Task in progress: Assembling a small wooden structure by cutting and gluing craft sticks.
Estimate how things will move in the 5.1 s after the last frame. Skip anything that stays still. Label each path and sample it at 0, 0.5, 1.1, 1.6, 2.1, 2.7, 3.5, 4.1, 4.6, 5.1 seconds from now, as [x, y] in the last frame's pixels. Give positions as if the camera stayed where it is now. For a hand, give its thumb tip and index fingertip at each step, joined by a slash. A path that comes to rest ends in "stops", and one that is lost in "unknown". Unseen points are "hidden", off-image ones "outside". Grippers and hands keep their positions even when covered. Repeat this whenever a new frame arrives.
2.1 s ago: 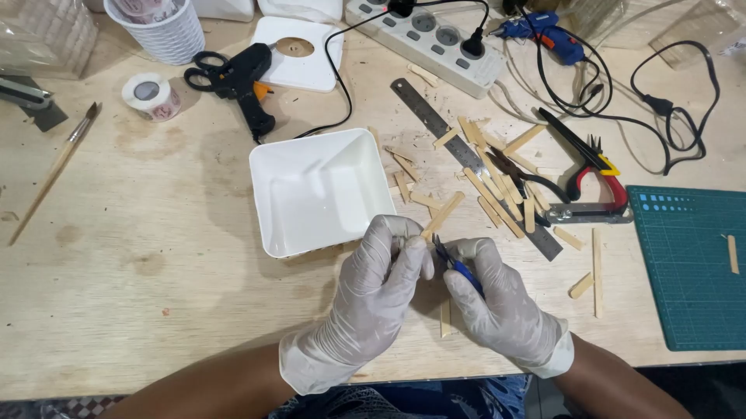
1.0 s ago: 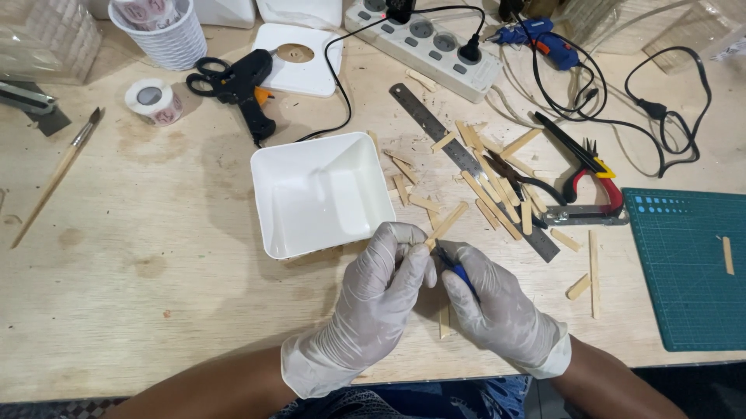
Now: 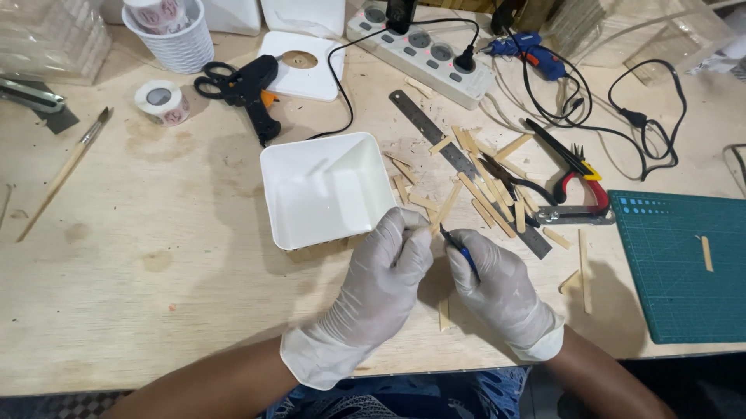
blue-handled cutters: [459, 248] [511, 207] [451, 196] [469, 212] stops
wooden craft stick: [445, 208] [429, 241] [400, 221] [384, 251] [367, 303] [333, 311] [322, 300] [315, 296] [313, 297] [337, 307]
left hand: [425, 230]/[432, 242] [416, 252]/[424, 257] [392, 226]/[407, 219] [372, 257]/[386, 245] [360, 305]/[375, 300] [331, 314]/[338, 304] [319, 297]/[324, 288] [311, 296]/[314, 286] [310, 295]/[313, 286] [334, 311]/[347, 310]
right hand: [450, 251]/[450, 245] [502, 212]/[500, 212] [463, 228]/[465, 193] [491, 342]/[474, 335] [567, 331]/[547, 336] [540, 279]/[533, 284] [525, 250]/[538, 262] [547, 250]/[531, 229] [584, 258]/[567, 229] [545, 286]/[535, 275]

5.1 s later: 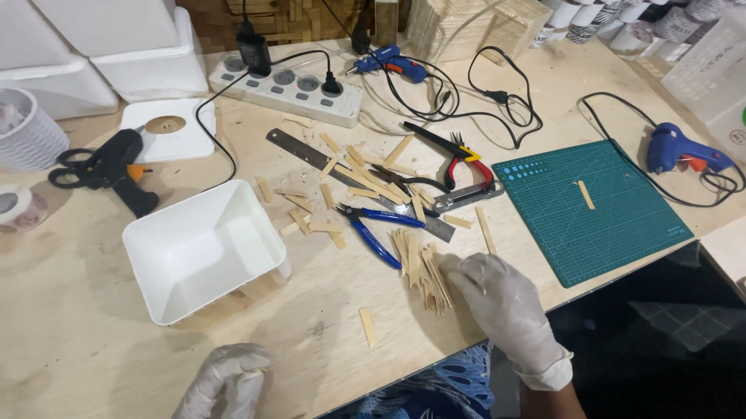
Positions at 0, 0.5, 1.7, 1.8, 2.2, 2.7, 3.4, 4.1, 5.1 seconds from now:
wooden craft stick: [256, 364] [282, 367] hidden hidden hidden hidden hidden hidden hidden
wooden craft stick: hidden hidden [545, 198] [580, 164] [581, 154] [578, 162] [428, 252] [326, 315] [310, 343]
white plastic box clad with craft sticks: [205, 253] [205, 253] [205, 253] [205, 253] [205, 253] [205, 253] [214, 248] [274, 291] [250, 319]
left hand: [249, 370]/[263, 365] [273, 357]/[275, 347] [252, 365]/[262, 357] [246, 360]/[263, 347] [249, 334]/[260, 324] unknown
right hand: [453, 273]/[445, 265] [406, 270]/[417, 243] [532, 211]/[521, 206] [560, 187]/[557, 180] [567, 175]/[574, 171] [567, 185]/[561, 186] [438, 273]/[440, 263] [360, 311]/[362, 294] [340, 345]/[352, 336]

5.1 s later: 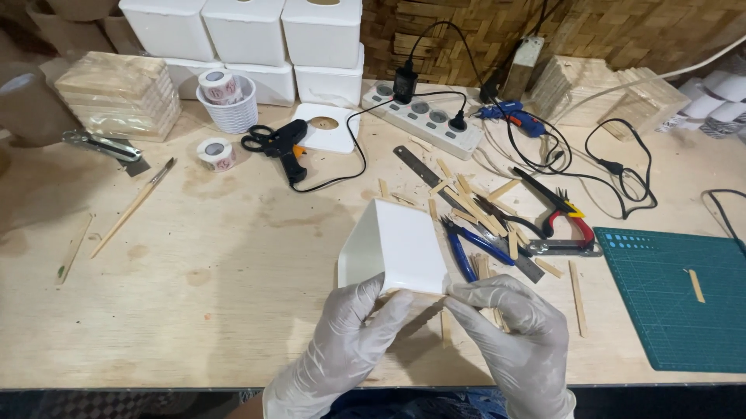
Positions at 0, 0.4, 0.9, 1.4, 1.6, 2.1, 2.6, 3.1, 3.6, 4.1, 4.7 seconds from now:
wooden craft stick: [422, 297] [403, 302] [442, 221] [295, 141] [218, 119] [224, 121] [281, 147] [296, 184] [464, 294] [429, 216] [422, 217]
white plastic box clad with craft sticks: [394, 256] [353, 259] [312, 243] [321, 235] stops
black hot glue gun: [287, 143] [287, 143] [287, 143] [287, 143] [287, 143] [284, 134] [410, 102] [614, 114] [553, 145] [506, 199] [493, 227]
left hand: [410, 301]/[421, 268] [378, 308]/[387, 285] [372, 266]/[363, 273] [315, 149]/[318, 148] [232, 124]/[248, 121] [235, 140]/[247, 124] [287, 162]/[293, 157] [296, 202]/[308, 191] [440, 301]/[443, 304] [425, 237]/[422, 222] [419, 246]/[413, 234]
right hand: [445, 307]/[458, 301] [430, 306]/[431, 292] [458, 228]/[455, 222] [307, 151]/[312, 146] [272, 123]/[282, 133] [284, 162]/[299, 131] [418, 143]/[420, 101] [581, 157]/[591, 136] [537, 174]/[537, 187] [477, 211]/[493, 185] [481, 237]/[479, 233]

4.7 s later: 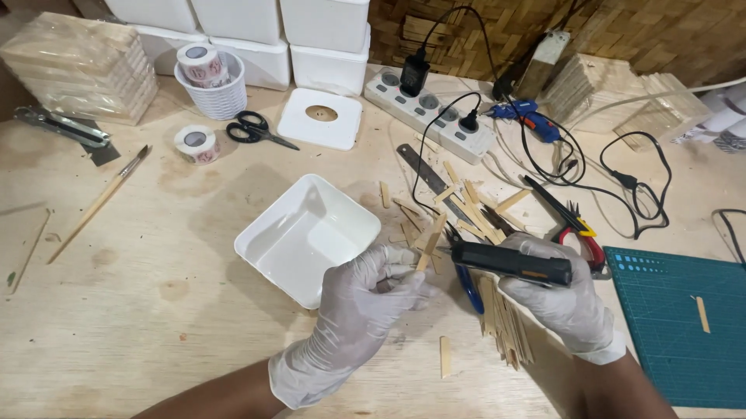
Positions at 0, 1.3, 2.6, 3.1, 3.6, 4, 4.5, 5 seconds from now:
black hot glue gun: [511, 263] [499, 258] [496, 257] [496, 253] [494, 256] [497, 257] [500, 257] [487, 245]
left hand: [425, 277]/[419, 261] [426, 283]/[421, 274] [426, 284]/[418, 270] [427, 283]/[420, 266] [416, 273]/[420, 270] [414, 279]/[421, 276] [417, 285]/[422, 282] [409, 276]/[422, 272]
right hand: [497, 274]/[493, 265] [492, 279]/[493, 258] [484, 275]/[482, 251] [486, 272]/[483, 247] [487, 276]/[486, 251] [488, 277]/[473, 248] [492, 276]/[477, 250] [480, 262]/[481, 238]

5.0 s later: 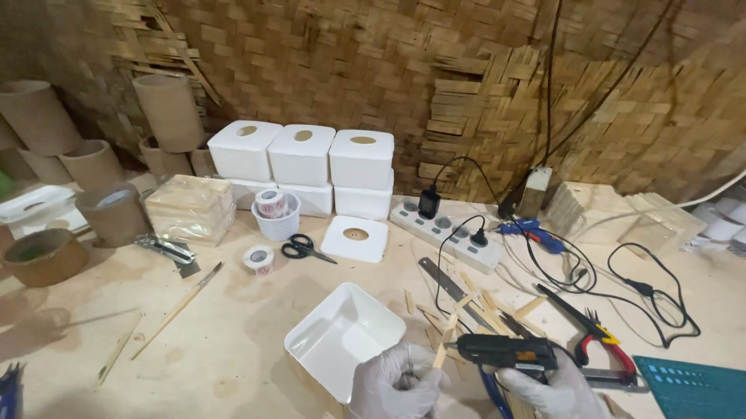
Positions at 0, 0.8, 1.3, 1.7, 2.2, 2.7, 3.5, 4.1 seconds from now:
black hot glue gun: [506, 351] [508, 359] [510, 357] [512, 359] [512, 356] [515, 362] stops
right hand: [501, 368]/[500, 344] [502, 377]/[494, 363] [505, 376]/[495, 361] [509, 377]/[507, 356] [509, 380]/[507, 349] [508, 381]/[501, 355] [504, 381]/[490, 352] [503, 386]/[493, 358]

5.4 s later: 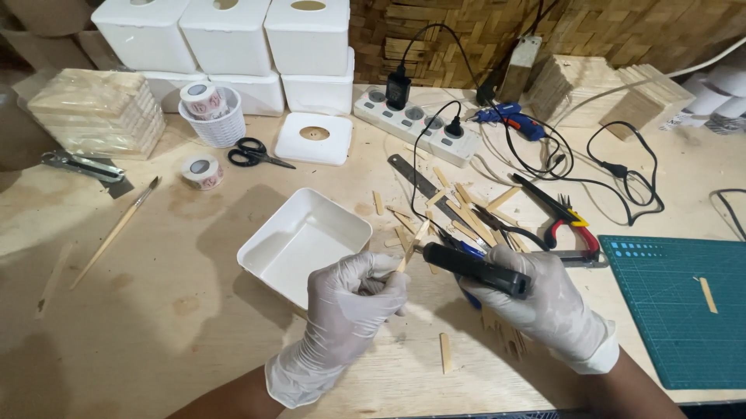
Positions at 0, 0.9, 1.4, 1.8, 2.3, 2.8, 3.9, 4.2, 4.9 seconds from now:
wooden craft stick: [411, 248] [411, 246] [341, 275] [335, 326] [338, 320] [349, 322] [382, 299] [389, 301] [510, 316]
black hot glue gun: [476, 269] [468, 255] [469, 218] [478, 192] [448, 152] [416, 110] [472, 152] [489, 191] [512, 222]
left hand: [401, 279]/[404, 267] [400, 277]/[403, 267] [334, 313]/[331, 305] [330, 369]/[330, 354] [334, 360]/[333, 339] [329, 338]/[351, 339] [376, 337]/[376, 324] [385, 333]/[383, 323] [498, 315]/[507, 311]
right hand: [468, 286]/[493, 284] [465, 275]/[480, 253] [467, 242]/[465, 225] [477, 221]/[488, 239] [480, 183]/[433, 137] [444, 162]/[397, 126] [458, 215]/[438, 150] [483, 246]/[454, 182] [502, 278]/[494, 237]

